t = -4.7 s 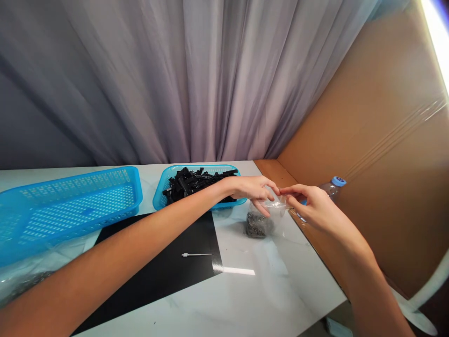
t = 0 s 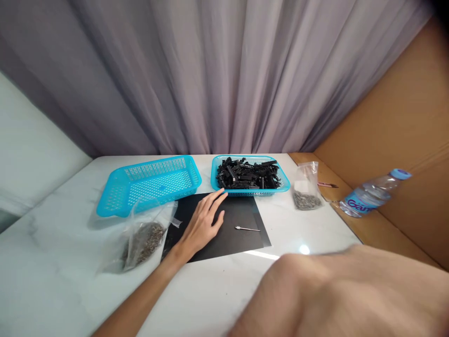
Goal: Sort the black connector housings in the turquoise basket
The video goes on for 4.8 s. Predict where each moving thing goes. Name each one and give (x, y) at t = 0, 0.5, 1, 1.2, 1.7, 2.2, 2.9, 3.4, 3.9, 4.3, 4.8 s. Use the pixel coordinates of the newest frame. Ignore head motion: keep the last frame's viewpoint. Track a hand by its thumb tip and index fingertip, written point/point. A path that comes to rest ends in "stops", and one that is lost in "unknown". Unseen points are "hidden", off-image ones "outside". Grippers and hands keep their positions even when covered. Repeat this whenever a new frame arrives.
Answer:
turquoise basket of black housings: (249, 175) (249, 175) (249, 175) (249, 175) (242, 180) stops
black connector housing: hidden hidden hidden hidden hidden hidden (240, 182) (242, 183) (245, 182) (249, 176) hidden
left hand: (223, 211)/(230, 194) (223, 211)/(226, 190) (222, 211)/(226, 190) (221, 210)/(227, 191) (221, 210)/(218, 203) (220, 215)/(222, 216) (224, 220)/(227, 225) stops

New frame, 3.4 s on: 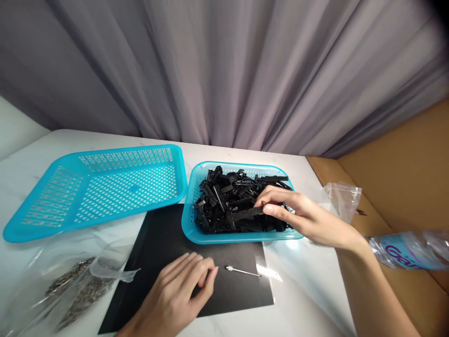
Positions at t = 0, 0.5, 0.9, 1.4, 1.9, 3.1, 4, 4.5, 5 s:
black connector housing: (246, 215) (252, 217) (258, 203) hidden hidden hidden hidden hidden hidden
right hand: (264, 208)/(258, 215) (268, 208)/(270, 216) (278, 203)/(276, 209) (260, 207)/(259, 203) (251, 229)/(250, 223) (241, 224)/(239, 226) (281, 199)/(277, 196) (262, 223)/(260, 219) (253, 224)/(249, 222)

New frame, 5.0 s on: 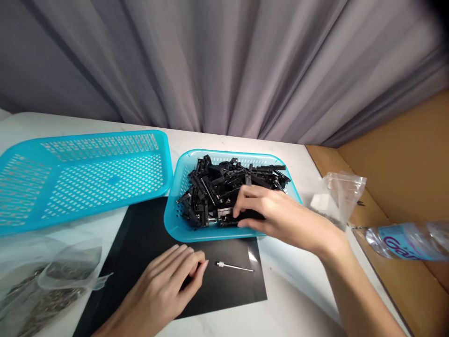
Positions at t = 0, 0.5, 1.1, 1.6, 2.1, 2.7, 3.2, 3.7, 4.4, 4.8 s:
black connector housing: hidden hidden (246, 185) (251, 184) (271, 181) hidden hidden hidden hidden hidden
black connector housing: hidden hidden hidden hidden hidden hidden (213, 172) (224, 172) hidden hidden
left hand: (200, 258)/(203, 272) (201, 259)/(205, 269) (197, 265)/(204, 266) (198, 262)/(204, 265) (196, 259)/(201, 268) (196, 261)/(203, 266) (191, 268)/(203, 265) (193, 268)/(205, 265) (193, 271)/(203, 270) (198, 271)/(205, 272)
right hand: (245, 219)/(241, 217) (255, 217)/(249, 208) (252, 199)/(249, 205) (257, 190)/(247, 207) (270, 174)/(269, 221) (246, 177)/(258, 176) (220, 177)/(223, 172) (227, 179)/(230, 167) (185, 202)/(179, 176) (206, 198)/(197, 188)

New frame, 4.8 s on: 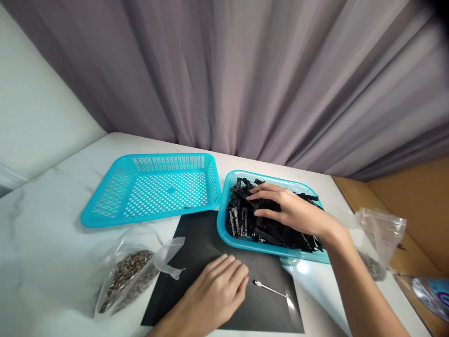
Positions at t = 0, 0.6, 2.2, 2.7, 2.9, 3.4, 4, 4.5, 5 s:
black connector housing: hidden hidden hidden hidden hidden (253, 202) (279, 189) hidden hidden
left hand: (244, 276)/(248, 279) (245, 235)/(246, 222) unknown
right hand: (257, 211)/(247, 201) (259, 208)/(258, 207) (264, 196)/(256, 188) unknown

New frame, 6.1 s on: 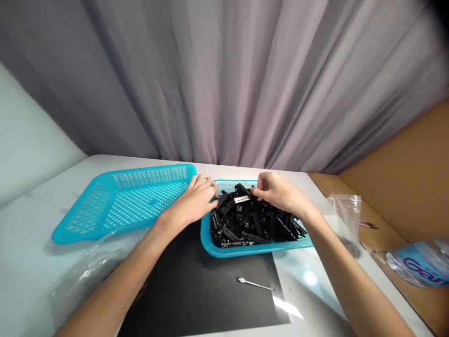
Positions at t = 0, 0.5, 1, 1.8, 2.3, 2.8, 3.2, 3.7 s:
black connector housing: (220, 200) (215, 192) (234, 186) (235, 183) hidden hidden hidden hidden
black connector housing: (244, 191) (243, 196) (254, 194) (258, 193) hidden hidden hidden hidden
left hand: (215, 201)/(215, 199) (217, 185)/(219, 186) (228, 180)/(226, 181) (232, 182)/(218, 169) (215, 207)/(219, 193) (220, 196)/(222, 186) (240, 215)/(239, 207) (241, 269)/(231, 272)
right hand: (255, 190)/(261, 194) (249, 190)/(251, 191) (264, 188)/(264, 187) (265, 185)/(264, 187) (257, 182)/(258, 179) (252, 209)/(249, 196) (259, 223)/(259, 221) (265, 261)/(266, 252)

